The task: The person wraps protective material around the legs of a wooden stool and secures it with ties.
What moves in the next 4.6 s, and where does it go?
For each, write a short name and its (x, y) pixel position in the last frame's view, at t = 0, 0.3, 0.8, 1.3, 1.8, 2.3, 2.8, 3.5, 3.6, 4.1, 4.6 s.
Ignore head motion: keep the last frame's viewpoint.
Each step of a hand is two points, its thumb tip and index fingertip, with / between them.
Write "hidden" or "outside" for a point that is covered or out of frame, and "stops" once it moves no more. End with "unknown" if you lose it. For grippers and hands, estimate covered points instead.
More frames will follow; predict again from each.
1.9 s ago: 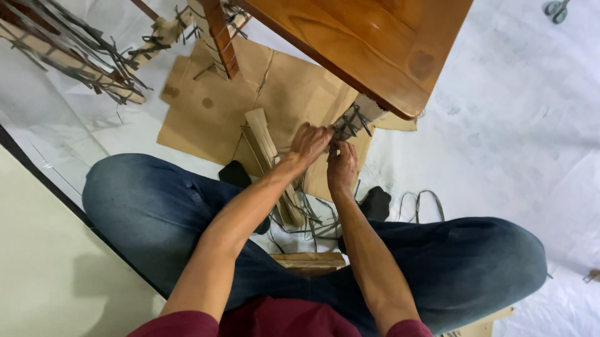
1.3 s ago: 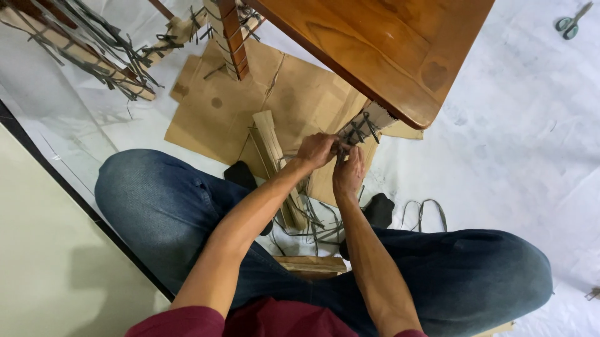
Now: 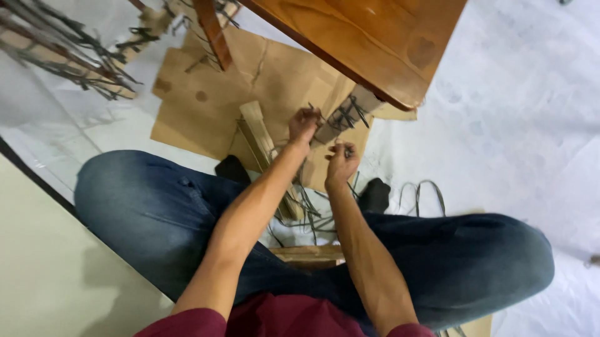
dark rubber tie strip: (331, 129) (332, 128) (331, 128) (329, 129) (326, 132) (327, 137) (328, 134) (329, 133) (329, 133) (330, 113) (330, 113)
left hand: (319, 109)/(318, 112) (318, 109)/(320, 114) (315, 109)/(317, 114) (323, 123)/(322, 118) (324, 127)/(322, 125) (323, 130)/(322, 130) (322, 129)/(320, 128) (323, 129)/(321, 127) (320, 125)/(319, 124) (301, 127)/(301, 122) (289, 167)/(289, 163)
right hand: (339, 139)/(337, 144) (344, 143)/(341, 144) (336, 138)/(332, 142) (334, 137)/(329, 141) (326, 137)/(320, 141) (322, 140)/(318, 141) (327, 136)/(322, 135) (329, 131)/(321, 132) (332, 132)/(324, 134) (327, 160)/(324, 161) (288, 180)/(290, 171)

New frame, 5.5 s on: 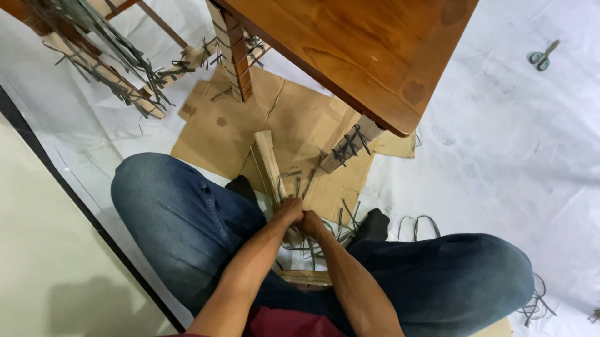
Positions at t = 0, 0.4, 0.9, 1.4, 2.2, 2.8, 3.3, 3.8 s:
dark rubber tie strip: (302, 206) (304, 203) (313, 187) (319, 183) (325, 180) (358, 184) (354, 193) hidden
left hand: (300, 215)/(301, 205) (302, 211)/(301, 207) (314, 192)/(312, 190) (320, 182)/(315, 176) (323, 160)/(324, 166) (322, 146)/(322, 147) (337, 142)/(339, 145) (331, 135)/(332, 139)
right hand: (291, 223)/(297, 218) (294, 221)/(301, 219) (306, 202)/(311, 193) (318, 187)/(324, 185) (328, 186)/(326, 187) (381, 168)/(379, 169) (383, 148)/(379, 146) (368, 149)/(363, 148)

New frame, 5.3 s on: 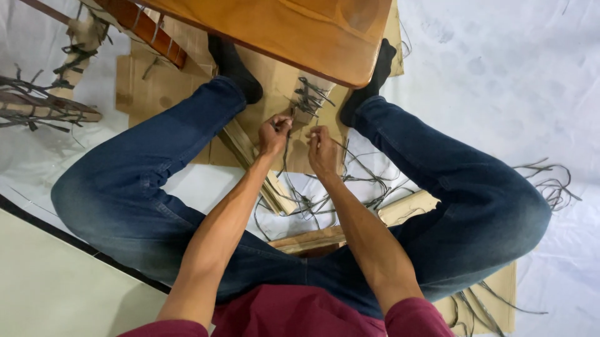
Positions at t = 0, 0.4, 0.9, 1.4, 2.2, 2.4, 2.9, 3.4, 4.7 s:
dark rubber tie strip: (304, 124) (295, 135) (300, 136) (299, 130) (306, 129) (303, 130) (303, 129) (305, 128) (307, 118)
left hand: (291, 121)/(290, 120) (287, 137)/(287, 132) (302, 147)/(302, 143) (293, 132)/(297, 122) (303, 120)/(297, 120) (304, 122)/(298, 133) (300, 129)/(297, 124) (305, 123)/(300, 132) (287, 105)/(288, 110)
right hand: (316, 134)/(315, 129) (307, 135)/(307, 132) (307, 137)/(301, 126) (301, 135)/(297, 128) (306, 134)/(308, 130) (303, 133)/(305, 129) (305, 134)/(306, 129) (303, 131)/(305, 130) (331, 121)/(354, 107)

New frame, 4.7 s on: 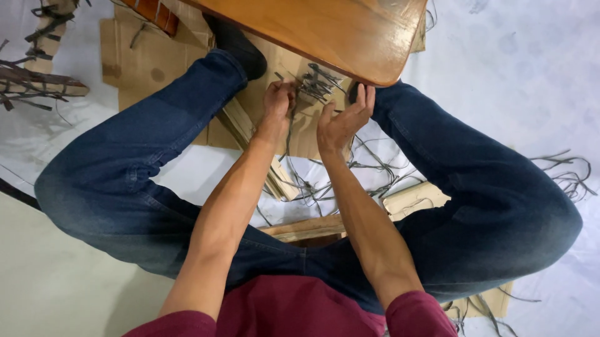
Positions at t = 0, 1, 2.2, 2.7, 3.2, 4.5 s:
left hand: (288, 79)/(289, 84) (307, 98)/(300, 96) (306, 98)/(305, 103) (305, 100)/(301, 100) (302, 101)/(300, 97) (288, 128)/(288, 124)
right hand: (336, 102)/(363, 87) (328, 103)/(320, 106) (312, 106)/(308, 108) (315, 102)/(310, 107) (316, 103)/(311, 108) (297, 130)/(291, 135)

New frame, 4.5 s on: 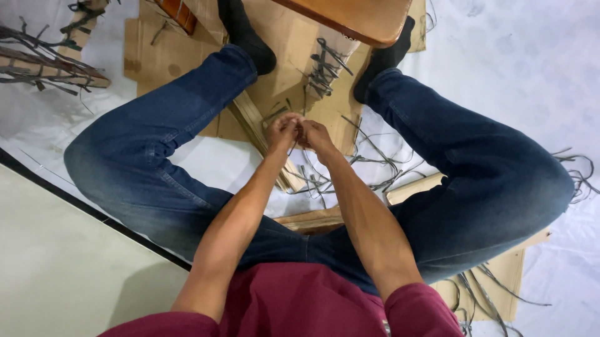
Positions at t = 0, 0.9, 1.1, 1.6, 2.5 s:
dark rubber tie strip: (298, 134) (367, 90) (348, 87) (335, 94) (313, 107)
left hand: (296, 121)/(296, 117) (274, 106)/(268, 99) (284, 98)/(283, 91) (300, 82)/(297, 75) (300, 103)/(295, 104)
right hand: (304, 122)/(298, 127) (371, 95)/(368, 94) (359, 82)/(357, 79) (339, 81)/(347, 73) (329, 109)/(326, 104)

